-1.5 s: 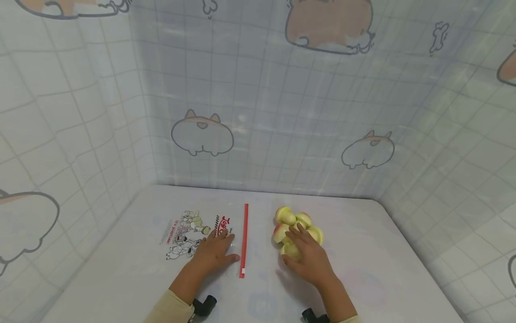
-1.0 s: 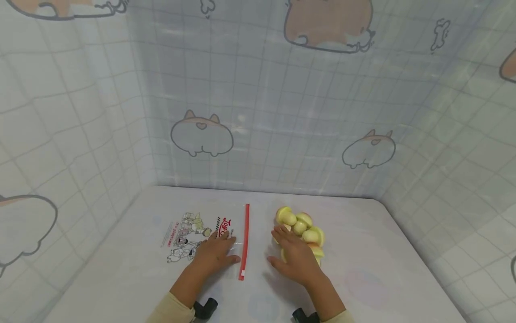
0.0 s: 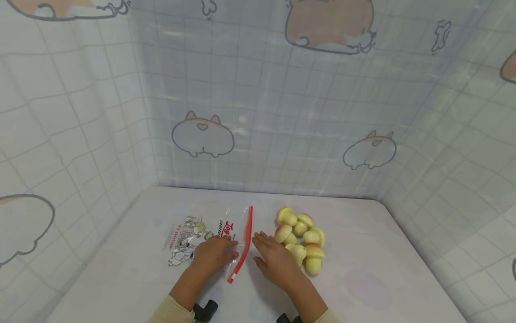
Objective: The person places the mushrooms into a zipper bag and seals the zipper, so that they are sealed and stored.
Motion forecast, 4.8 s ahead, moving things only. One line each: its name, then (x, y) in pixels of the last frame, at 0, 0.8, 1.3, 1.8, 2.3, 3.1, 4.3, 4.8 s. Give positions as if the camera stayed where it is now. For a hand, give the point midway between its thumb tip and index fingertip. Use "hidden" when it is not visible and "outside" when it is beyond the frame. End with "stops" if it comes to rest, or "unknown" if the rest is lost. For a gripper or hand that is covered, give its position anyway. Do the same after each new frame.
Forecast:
left hand: (230, 252) (231, 249) (231, 251) (231, 249) (232, 247) (235, 247) (233, 241) (229, 234)
right hand: (245, 251) (246, 255) (246, 255) (244, 256) (244, 255) (242, 259) (236, 267) (236, 267)

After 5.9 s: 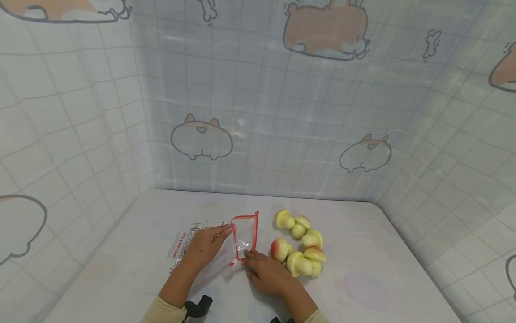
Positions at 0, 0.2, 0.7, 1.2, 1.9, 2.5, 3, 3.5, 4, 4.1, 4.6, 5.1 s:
yellow toy mushroom with reddish cap: (281, 249) (281, 249) (281, 249) (281, 249) (277, 248) (276, 246) (272, 241) (264, 235) (256, 231) (254, 232) (245, 236) (238, 242)
right hand: (236, 269) (236, 268) (246, 260) (260, 247) (269, 252) (271, 250) (264, 244) (256, 237) (249, 230) (247, 231) (241, 234) (234, 241)

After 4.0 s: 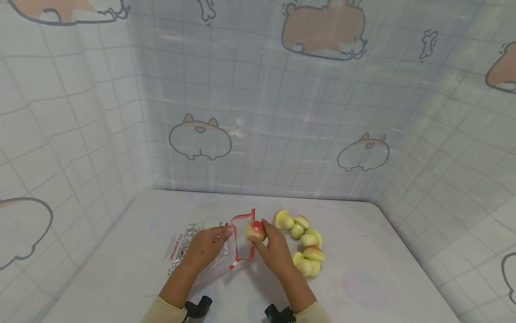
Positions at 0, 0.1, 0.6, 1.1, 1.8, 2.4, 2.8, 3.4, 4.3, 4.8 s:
yellow toy mushroom with reddish cap: (256, 231) (255, 232) (245, 237) (238, 242) (233, 246) stops
right hand: (248, 230) (247, 231) (240, 234) (233, 241) (229, 246) (234, 244) (248, 245) (270, 252) (285, 266) (286, 264)

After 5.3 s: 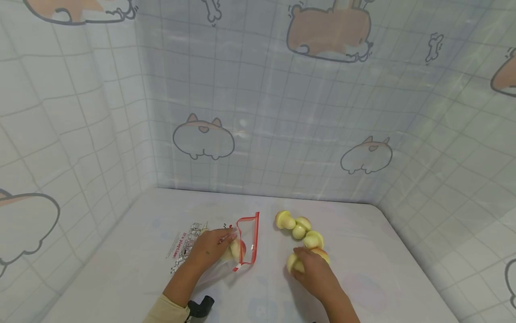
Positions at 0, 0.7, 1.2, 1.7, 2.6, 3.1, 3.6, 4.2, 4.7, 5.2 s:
yellow toy mushroom with reddish cap: (296, 263) (287, 254) (274, 252) (263, 252) (250, 257) (245, 255) (242, 253) (241, 258) stops
right hand: (287, 264) (278, 252) (265, 249) (254, 247) (238, 253) (233, 253) (232, 249) (248, 252) (265, 252) (284, 253)

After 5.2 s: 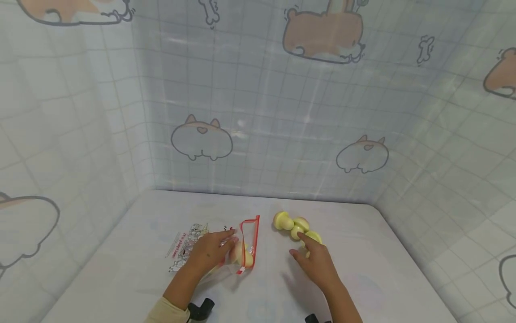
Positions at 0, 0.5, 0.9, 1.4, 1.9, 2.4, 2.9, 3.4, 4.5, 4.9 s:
yellow toy mushroom with reddish cap: (318, 258) (318, 258) (314, 260) (315, 260) (314, 260) (309, 257) (301, 251) (285, 249) (257, 252) (253, 251)
right hand: (287, 244) (299, 246) (307, 248) (309, 255) (310, 257) (307, 251) (298, 245) (282, 243) (254, 245) (249, 244)

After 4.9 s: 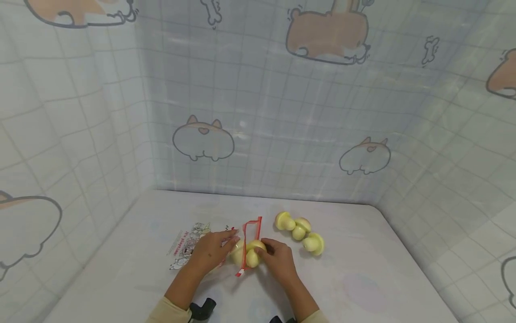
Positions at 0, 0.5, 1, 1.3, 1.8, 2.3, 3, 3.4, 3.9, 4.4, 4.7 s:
yellow toy mushroom with reddish cap: (254, 254) (248, 252) (242, 252) stops
right hand: (250, 247) (243, 245) (239, 247) (239, 246) (241, 247) (270, 243) (297, 241) (298, 244) (302, 244) (300, 240) (296, 240)

